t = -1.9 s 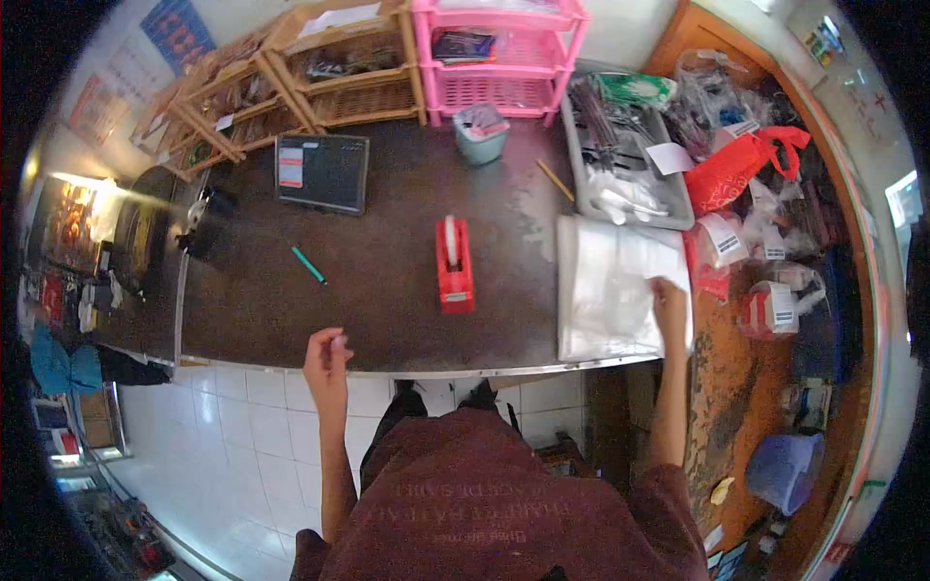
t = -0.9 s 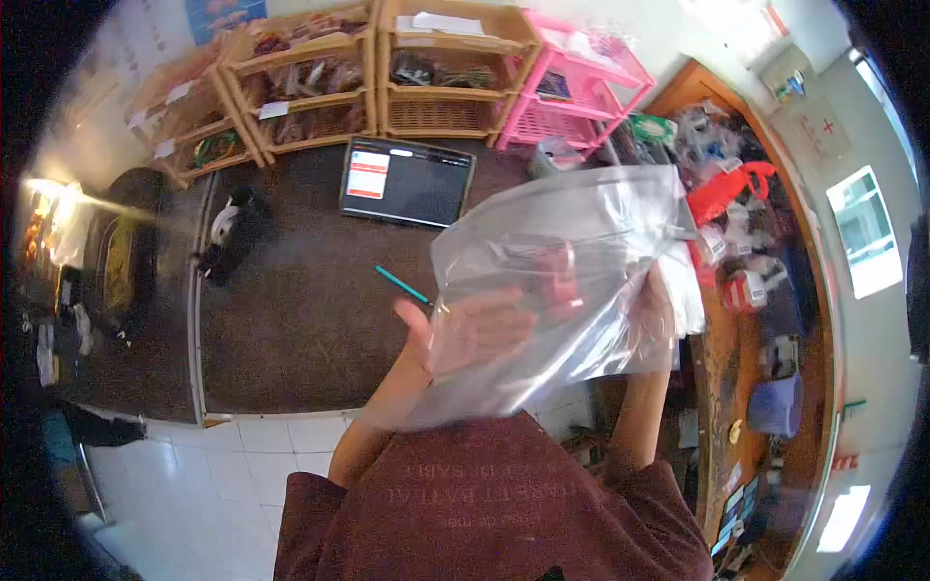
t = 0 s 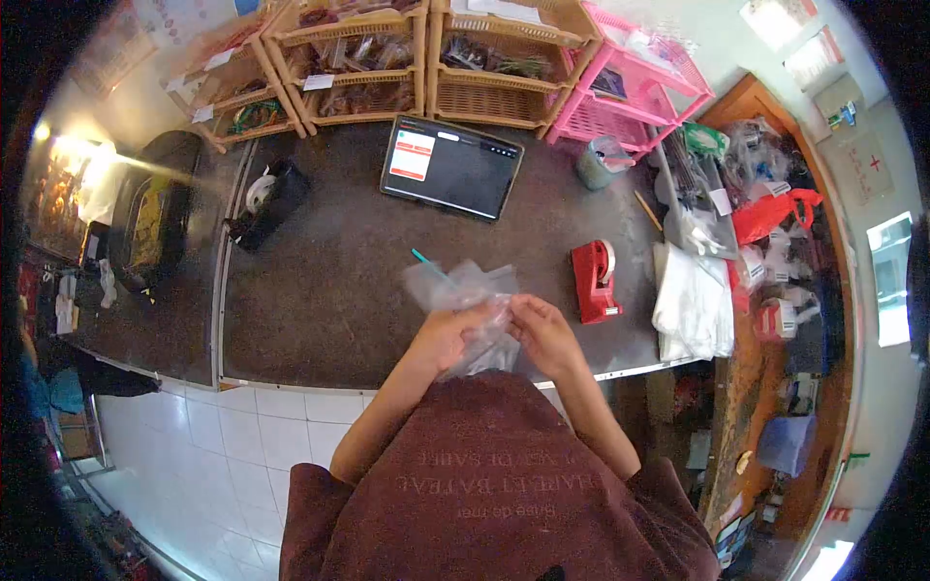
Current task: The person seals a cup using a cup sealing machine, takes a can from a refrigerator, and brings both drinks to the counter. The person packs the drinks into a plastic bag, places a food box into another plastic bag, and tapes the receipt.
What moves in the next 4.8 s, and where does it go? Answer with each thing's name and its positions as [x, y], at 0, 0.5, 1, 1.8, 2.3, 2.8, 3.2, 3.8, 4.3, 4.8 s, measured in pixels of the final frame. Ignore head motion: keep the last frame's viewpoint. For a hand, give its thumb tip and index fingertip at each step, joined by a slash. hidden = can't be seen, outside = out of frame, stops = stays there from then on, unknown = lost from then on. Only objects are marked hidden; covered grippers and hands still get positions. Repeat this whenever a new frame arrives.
clear plastic bag: [468, 308] [581, 329] [554, 269] [579, 250] [503, 307] [357, 390] [269, 380] [262, 329] [263, 304] [263, 304]
left hand: [489, 301]/[491, 302] [374, 290]/[360, 284] [467, 309]/[462, 272] [523, 291]/[503, 254] [449, 428]/[437, 411] [315, 482]/[300, 462] [261, 470]/[237, 445] [173, 427]/[171, 418] [192, 398]/[190, 373] [179, 324]/[177, 308]
right hand: [519, 303]/[506, 304] [696, 364]/[714, 361] [699, 221]/[700, 214] [711, 221]/[698, 215] [511, 229]/[504, 210] [367, 347]/[359, 316] [291, 324]/[283, 300] [252, 329]/[256, 302] [237, 236]/[248, 237] [376, 61]/[379, 54]

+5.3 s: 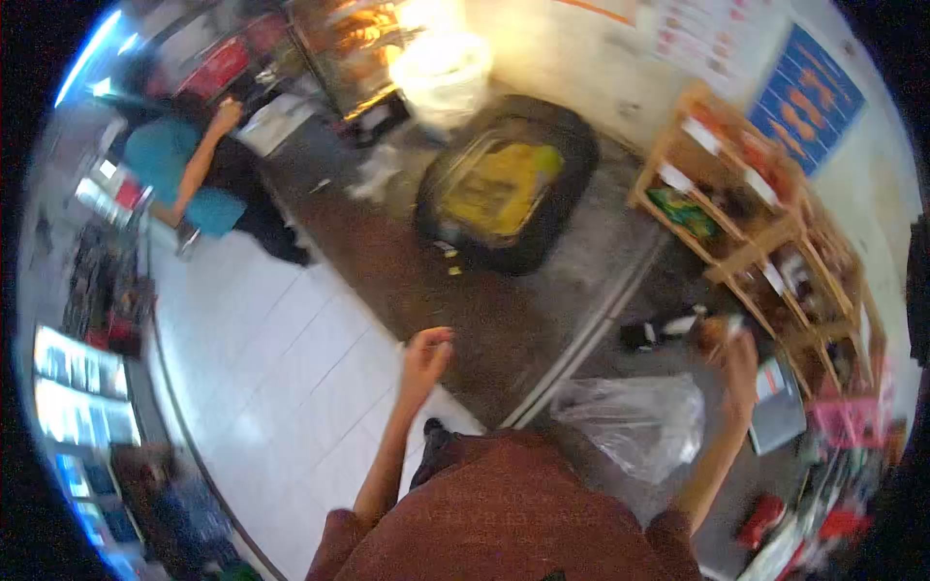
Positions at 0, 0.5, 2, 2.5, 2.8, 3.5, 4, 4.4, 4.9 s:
clear plastic bag: [636, 421] [636, 421] [636, 421] [636, 421] [636, 421] [670, 429] [692, 427] stops
white and orange food box: hidden hidden [219, 172] [300, 197] [345, 218] [367, 266] [416, 302] [441, 283] [479, 297]
small sauce packet: [718, 334] hidden [306, 246] [366, 273] [395, 294] [495, 349] stops
left hand: [448, 347]/[447, 332] [390, 341]/[391, 335] [245, 233]/[260, 230] [286, 222]/[304, 218] [333, 233]/[345, 236] [353, 274]/[361, 273] [389, 311]/[401, 306] [411, 283]/[428, 285] [448, 296]/[466, 297]
right hand: [724, 340]/[723, 330] [401, 349]/[404, 342] [310, 236]/[304, 239] [370, 255]/[364, 258] [401, 279]/[397, 278] [603, 403]/[616, 405] [665, 326]/[648, 330] [621, 345]/[609, 359] [467, 324]/[476, 340]

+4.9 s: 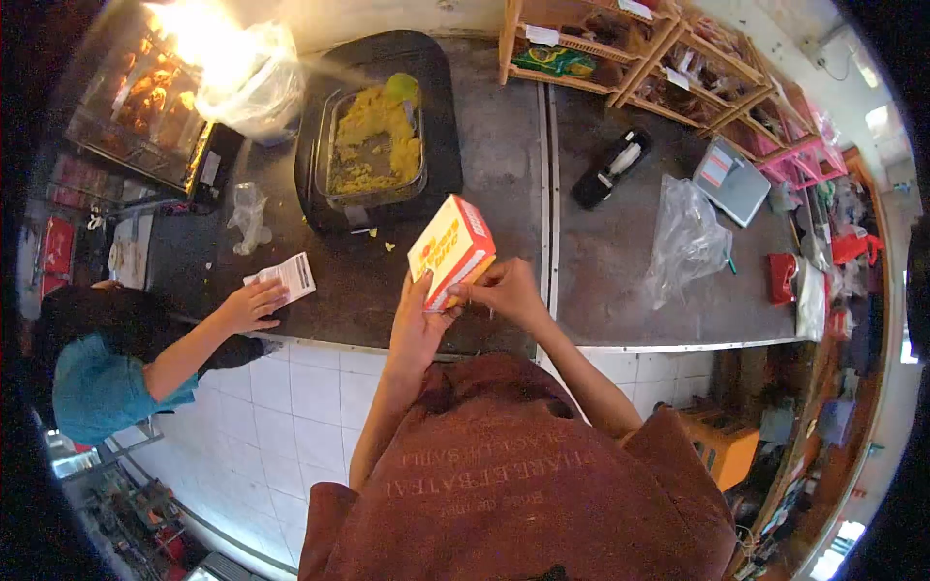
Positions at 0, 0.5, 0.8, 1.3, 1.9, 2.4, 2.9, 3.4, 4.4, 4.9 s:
white and orange food box: [452, 253] [462, 300] [559, 251] [583, 245] stops
long printed receipt: [283, 279] [283, 279] [281, 279] [388, 315] [580, 326] [716, 283] [687, 295] stops
curled paper receipt: hidden hidden hidden hidden [636, 345] [765, 282] [754, 314] stops
teal pen: [731, 266] [731, 266] [731, 266] [731, 266] [731, 266] [731, 266] [731, 266] [748, 279] [713, 315] [715, 305]
left hand: [421, 274]/[434, 261] [442, 315]/[423, 279] [291, 256]/[276, 235] [387, 293]/[389, 282] [620, 286]/[609, 285] [730, 250]/[719, 259] [697, 327]/[704, 294] [702, 325]/[700, 269] [700, 325]/[700, 267] [698, 326]/[704, 275]
right hand: [459, 285]/[475, 294] [508, 280]/[507, 248] [573, 259]/[590, 241] [425, 304]/[415, 283] [629, 303]/[630, 293] [764, 258]/[772, 246] [711, 295]/[712, 288] [744, 282]/[745, 284] [710, 309]/[716, 309] [714, 308]/[718, 298]

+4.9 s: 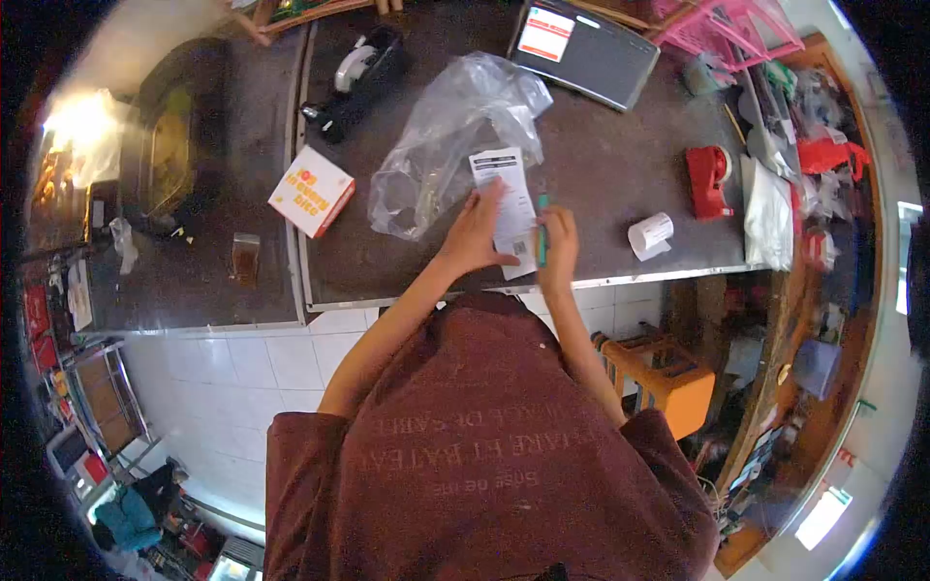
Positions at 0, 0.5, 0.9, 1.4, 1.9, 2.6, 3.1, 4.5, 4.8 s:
clear plastic bag: [458, 138] [458, 138] [460, 117] [434, 122] [363, 168] [377, 182] [374, 186] [404, 114] [453, 129]
white and orange food box: [311, 190] [301, 189] [287, 169] [465, 99] [398, 158] stops
teal pen: [542, 228] [502, 198] stops
left hand: [517, 261]/[506, 187] [444, 261]/[441, 245] [399, 185]/[373, 173] [350, 214]/[352, 199] [284, 234]/[293, 209] [330, 261]/[334, 240] [335, 277]/[346, 258] [399, 143]/[402, 130] [418, 149]/[425, 91]
right hand: [539, 234]/[541, 218] [299, 228]/[300, 163] [295, 217]/[299, 146] [457, 111]/[459, 113] [448, 78]/[429, 84] [277, 141]/[271, 122] [245, 265]/[241, 260] [537, 121]/[543, 16] [430, 147]/[435, 102]

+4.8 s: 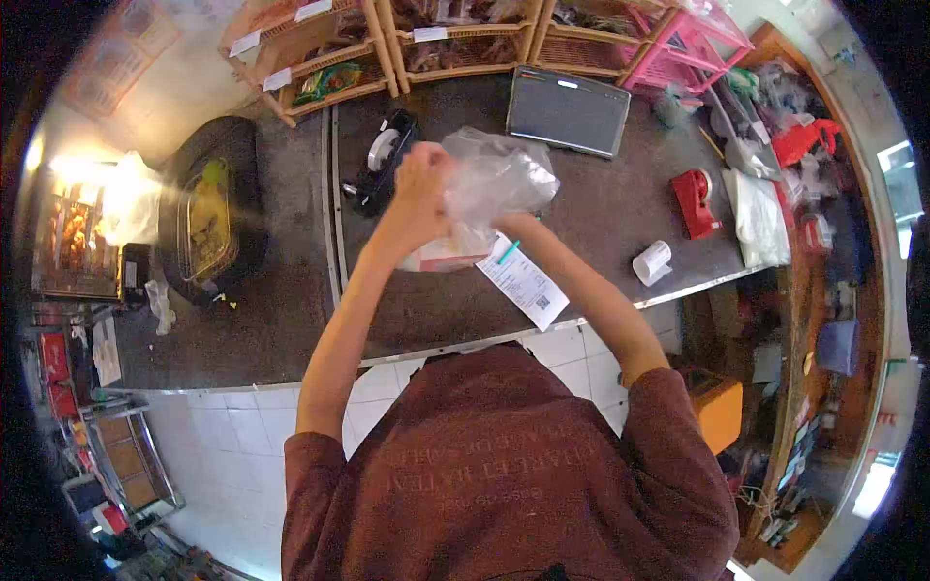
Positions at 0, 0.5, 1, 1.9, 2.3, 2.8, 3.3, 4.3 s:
clear plastic bag: [477, 196] [528, 234] [624, 231] [619, 182] [636, 181] [664, 220] [649, 227] [620, 199]
white and orange food box: [443, 248] [580, 236] [633, 279] [640, 206] [650, 195] [662, 227] stops
small seal tie with tag: hidden hidden hidden hidden [687, 89] hidden hidden [625, 225]
left hand: [453, 214]/[454, 167] [564, 259]/[545, 214] [624, 243]/[619, 213] [622, 209]/[617, 202] [632, 213]/[628, 199] [636, 225]/[637, 214] [632, 234]/[633, 222] [628, 238]/[619, 231]
right hand: [461, 212]/[458, 175] [495, 243]/[530, 212] [638, 225]/[626, 188] [680, 93]/[677, 84] [687, 92]/[685, 82] [649, 198]/[642, 197] [631, 220]/[623, 207] [632, 228]/[627, 221]

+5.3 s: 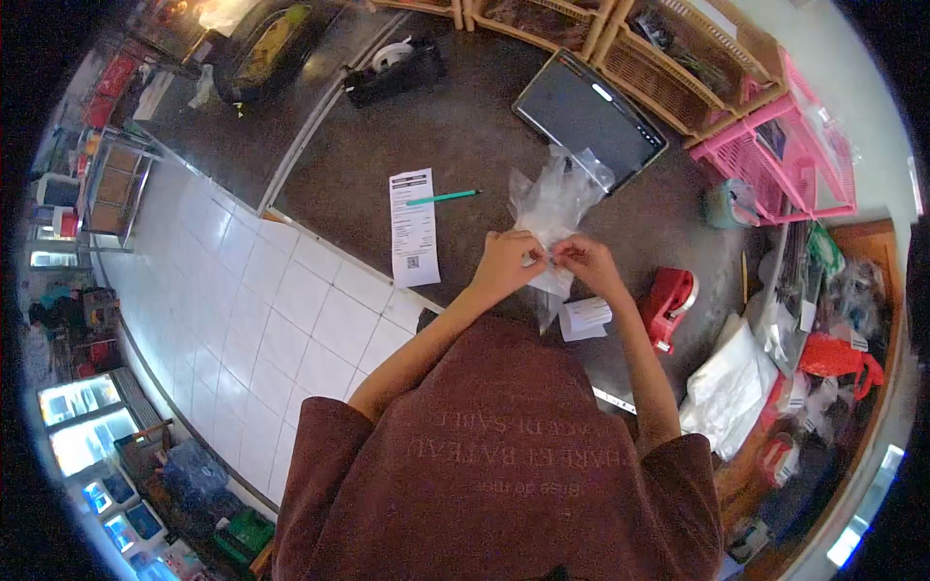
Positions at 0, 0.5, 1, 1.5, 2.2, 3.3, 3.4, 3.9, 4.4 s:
long printed receipt: [414, 227] [414, 227] [414, 227] [414, 227] [414, 227] [402, 218] [402, 216] [622, 361] [622, 397]
left hand: [544, 264]/[539, 260] [545, 265]/[538, 260] [554, 264]/[549, 261] [551, 262]/[548, 257] [549, 271]/[552, 260] [392, 173]/[381, 170] [393, 172]/[383, 170] [628, 362]/[614, 363] [628, 408]/[628, 401]
right hand: [559, 259]/[557, 252] [559, 258]/[557, 250] [560, 259]/[561, 254] [558, 260]/[560, 255] [559, 278]/[564, 279] [671, 371]/[664, 370] [680, 367]/[674, 367] [690, 348]/[677, 358] [651, 385]/[653, 384]

